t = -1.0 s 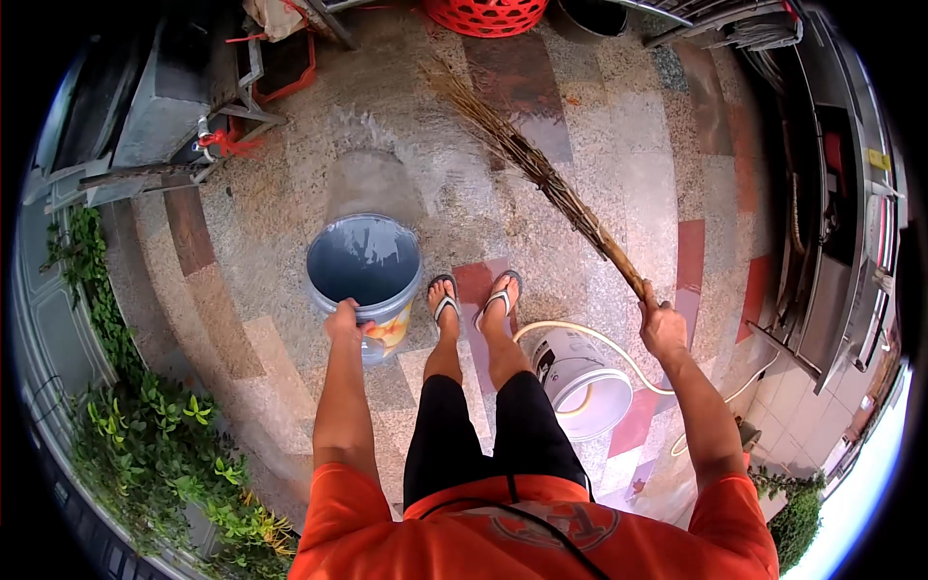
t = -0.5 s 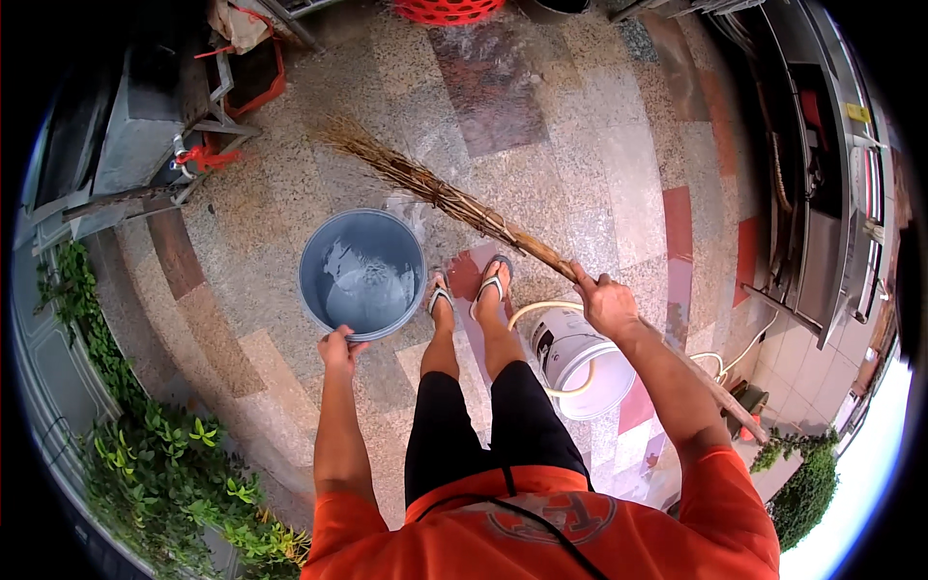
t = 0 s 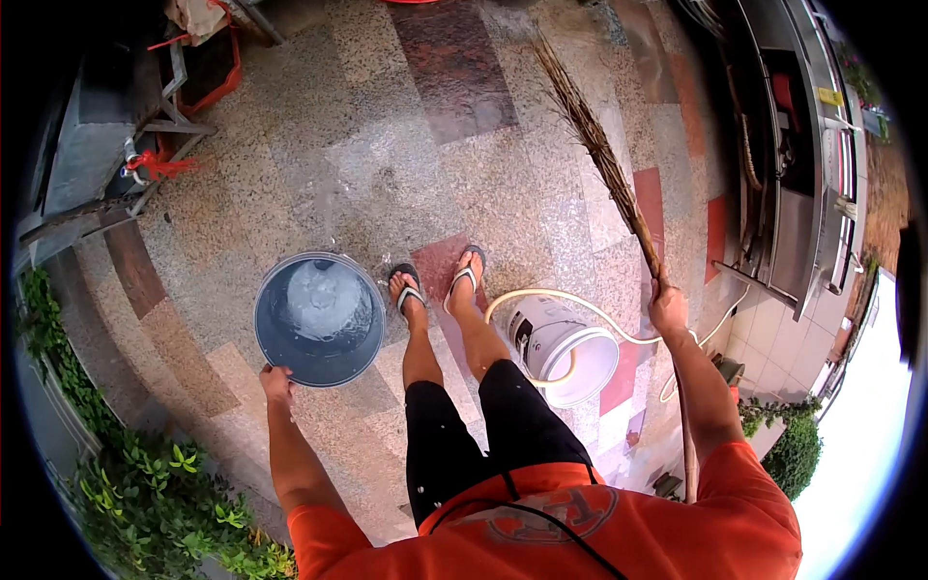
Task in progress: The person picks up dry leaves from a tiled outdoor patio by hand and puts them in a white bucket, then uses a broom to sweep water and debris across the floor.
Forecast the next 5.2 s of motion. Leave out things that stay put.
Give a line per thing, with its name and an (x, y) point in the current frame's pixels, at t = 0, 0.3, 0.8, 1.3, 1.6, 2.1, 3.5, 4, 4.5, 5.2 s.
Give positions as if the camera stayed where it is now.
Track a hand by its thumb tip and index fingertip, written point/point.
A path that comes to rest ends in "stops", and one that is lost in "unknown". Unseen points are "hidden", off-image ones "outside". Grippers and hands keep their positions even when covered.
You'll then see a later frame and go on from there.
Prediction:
twig broom with wooden handle: (631, 215) (558, 230) (652, 226) (646, 241) (645, 216) (617, 184) (642, 138) (628, 113) (618, 124) (621, 111)
gray-blue plastic bucket: (319, 319) (305, 315) (295, 275) (368, 178) stops
black tub of murky water: outside outside outside outside outside outside (475, 94) (505, 84) stops
left hand: (283, 365)/(282, 361) (258, 349)/(260, 347) (238, 252)/(230, 237) (359, 174)/(342, 172) (492, 99)/(487, 106) (532, 1)/(520, 16) (449, 133)/(449, 136) outside outside outside
right hand: (652, 284)/(659, 265) (625, 330)/(631, 303) (671, 295)/(679, 280) (657, 324)/(658, 322) (666, 305)/(664, 304) (652, 274)/(653, 274) (705, 196)/(707, 188) (675, 175)/(676, 170) (667, 190)/(669, 189) (667, 173)/(669, 170)

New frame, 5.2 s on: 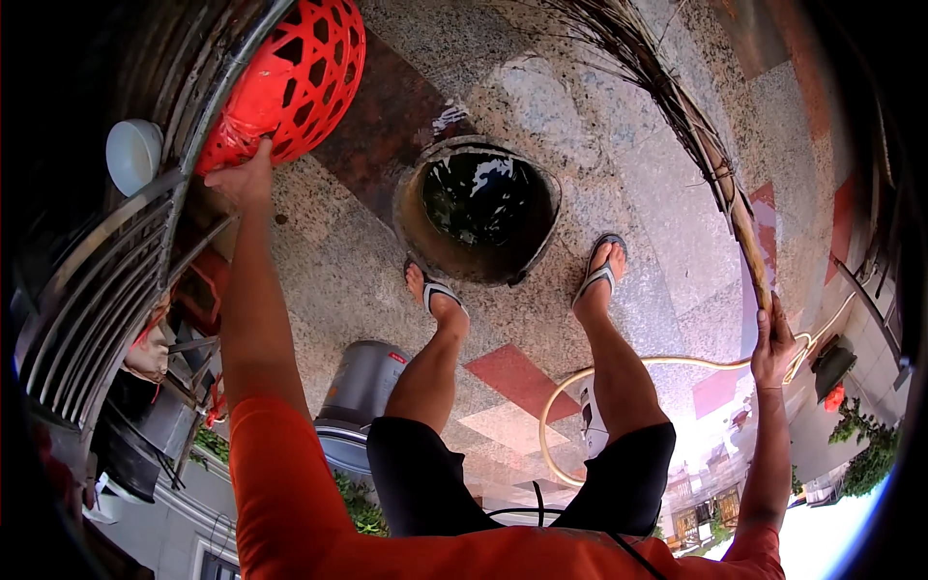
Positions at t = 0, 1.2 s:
twig broom with wooden handle: (706, 152) (591, 4)
red plastic lattice basket: (287, 83) (318, 265)
left hand: (261, 139)/(216, 166) (372, 339)/(344, 365)
right hand: (764, 308)/(773, 289) (685, 70)/(684, 58)

